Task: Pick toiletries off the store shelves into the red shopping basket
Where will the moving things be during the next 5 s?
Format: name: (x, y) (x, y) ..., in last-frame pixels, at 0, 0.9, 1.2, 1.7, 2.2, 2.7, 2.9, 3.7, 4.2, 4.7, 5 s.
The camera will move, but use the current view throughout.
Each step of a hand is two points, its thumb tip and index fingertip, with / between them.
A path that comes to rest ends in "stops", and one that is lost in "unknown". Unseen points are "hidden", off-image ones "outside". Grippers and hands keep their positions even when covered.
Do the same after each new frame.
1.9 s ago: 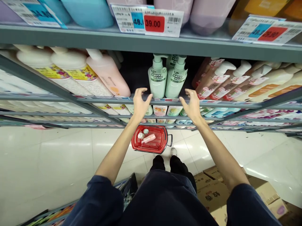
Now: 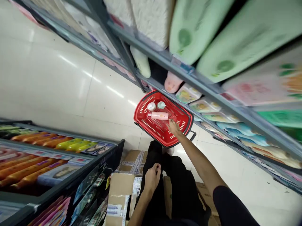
mint green pump bottle: (161, 105) (176, 135) outside hidden hidden hidden hidden hidden hidden hidden hidden
left hand: (159, 167)/(161, 168) (162, 164)/(164, 164) (186, 199)/(184, 186) unknown
right hand: (168, 124)/(169, 119) (179, 139)/(179, 138) outside unknown

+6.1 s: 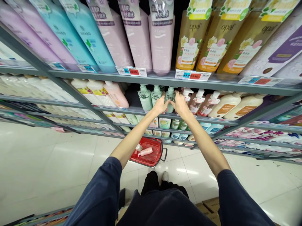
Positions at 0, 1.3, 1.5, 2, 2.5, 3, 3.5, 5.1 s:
left hand: (171, 101)/(166, 94) (175, 97)/(169, 97) (175, 97)/(169, 97) (148, 115)/(148, 113) (151, 111)/(152, 111) (149, 109)/(148, 108) (148, 104)/(141, 97) (147, 194)/(148, 195)
right hand: (171, 101)/(173, 92) (164, 98)/(171, 92) (165, 98)/(172, 91) (164, 120)/(164, 116) (159, 111)/(161, 111) (162, 112)/(164, 109) (163, 98)/(177, 89) (153, 158)/(155, 157)

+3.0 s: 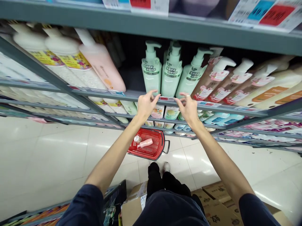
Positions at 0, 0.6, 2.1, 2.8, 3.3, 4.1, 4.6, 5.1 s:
pink pump bottle: (146, 143) (146, 143) (146, 143) (146, 140) (147, 146) (93, 153) (113, 127) (133, 143)
left hand: (158, 93)/(156, 91) (156, 84)/(146, 73) (153, 191)/(154, 192) unknown
right hand: (178, 97)/(179, 94) (186, 73)/(211, 58) (157, 151)/(158, 150) (144, 144)/(142, 139) (143, 150)/(145, 142) (89, 152)/(99, 129) (105, 120)/(117, 106) (119, 141)/(141, 129)

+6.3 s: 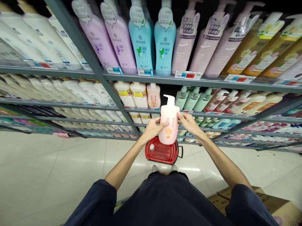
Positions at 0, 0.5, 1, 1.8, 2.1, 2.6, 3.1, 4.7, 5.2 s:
pink pump bottle: (169, 122) (169, 123) (171, 125) (172, 120) (173, 110) (168, 101) (168, 97) stops
left hand: (170, 124)/(168, 120) (171, 123)/(170, 120) (171, 126)/(170, 123) (171, 122)/(170, 118) (171, 116)/(169, 104) (166, 105)/(166, 93) (166, 101)/(165, 91) (171, 92)/(166, 93) (172, 91)/(167, 90)
right hand: (177, 112)/(175, 120) (175, 115)/(171, 115) (171, 124)/(173, 116) (171, 121)/(176, 108) (170, 116)/(176, 102) (167, 107)/(171, 94) (167, 102)/(170, 92) (167, 95)/(169, 90) (166, 93)/(168, 87)

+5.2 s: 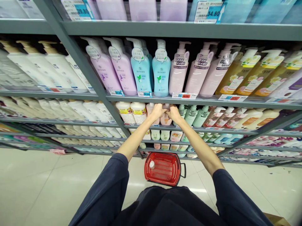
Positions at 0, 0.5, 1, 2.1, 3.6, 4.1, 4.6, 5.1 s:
left hand: (171, 109)/(165, 108) (150, 124)/(150, 124) (150, 125)/(150, 125) (167, 109)/(163, 106) (170, 109)/(166, 112) stops
right hand: (165, 111)/(167, 105) (163, 127)/(163, 125) (158, 124)/(158, 125) (164, 110)/(169, 105) (168, 110)/(168, 107) stops

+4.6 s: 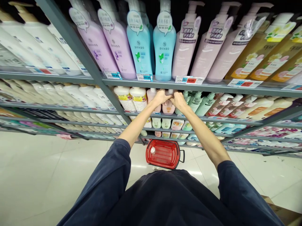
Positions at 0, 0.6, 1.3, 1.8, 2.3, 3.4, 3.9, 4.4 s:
pale green bottle with white pump: (153, 150) (153, 150) (153, 150) (153, 150) (151, 150) (178, 166) (188, 158) (229, 160)
left hand: (173, 95)/(169, 98) (173, 95)/(168, 99) (150, 155)/(150, 159) unknown
right hand: (170, 98)/(171, 92) (170, 98)/(171, 92) (179, 163)/(179, 164) (168, 164)/(169, 164) (147, 148)/(149, 149) (173, 162)/(174, 160) (196, 158)/(196, 154) (266, 159)/(235, 142)

